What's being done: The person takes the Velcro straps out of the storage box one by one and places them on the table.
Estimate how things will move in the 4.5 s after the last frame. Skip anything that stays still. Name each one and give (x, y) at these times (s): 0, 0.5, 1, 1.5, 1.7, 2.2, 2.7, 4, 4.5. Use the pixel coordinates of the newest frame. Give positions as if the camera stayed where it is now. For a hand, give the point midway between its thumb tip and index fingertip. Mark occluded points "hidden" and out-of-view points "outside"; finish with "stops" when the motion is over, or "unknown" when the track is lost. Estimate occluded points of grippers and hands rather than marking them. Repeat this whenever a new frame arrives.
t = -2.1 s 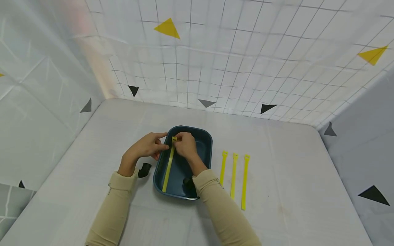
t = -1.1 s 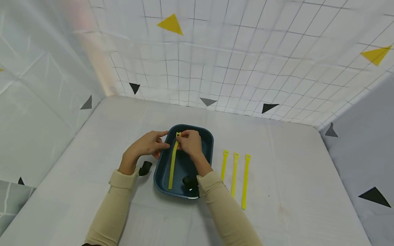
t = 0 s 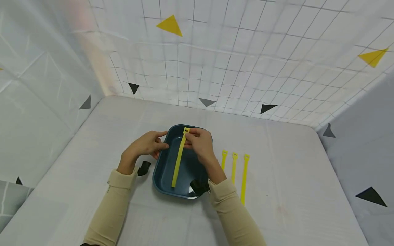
yellow Velcro strap: (179, 157) (183, 156) (189, 160) (195, 162) (196, 163) (200, 165) (204, 167) (211, 170) (217, 173)
right hand: (190, 132) (193, 132) (198, 133) (203, 135) (204, 136) (207, 137) (209, 138) (217, 142) (225, 144)

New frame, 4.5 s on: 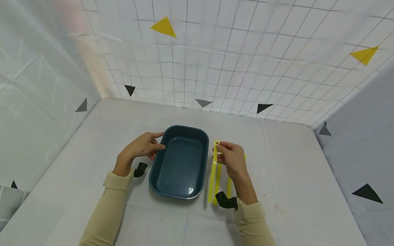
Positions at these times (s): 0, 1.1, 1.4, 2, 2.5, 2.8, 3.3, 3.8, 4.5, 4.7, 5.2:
yellow Velcro strap: (213, 172) (221, 178) (227, 178) (235, 181) (241, 185) (246, 184) (245, 186) (248, 185) stops
right hand: (220, 144) (229, 150) (233, 150) (243, 154) (249, 157) (253, 157) (253, 158) (256, 158) (259, 157) stops

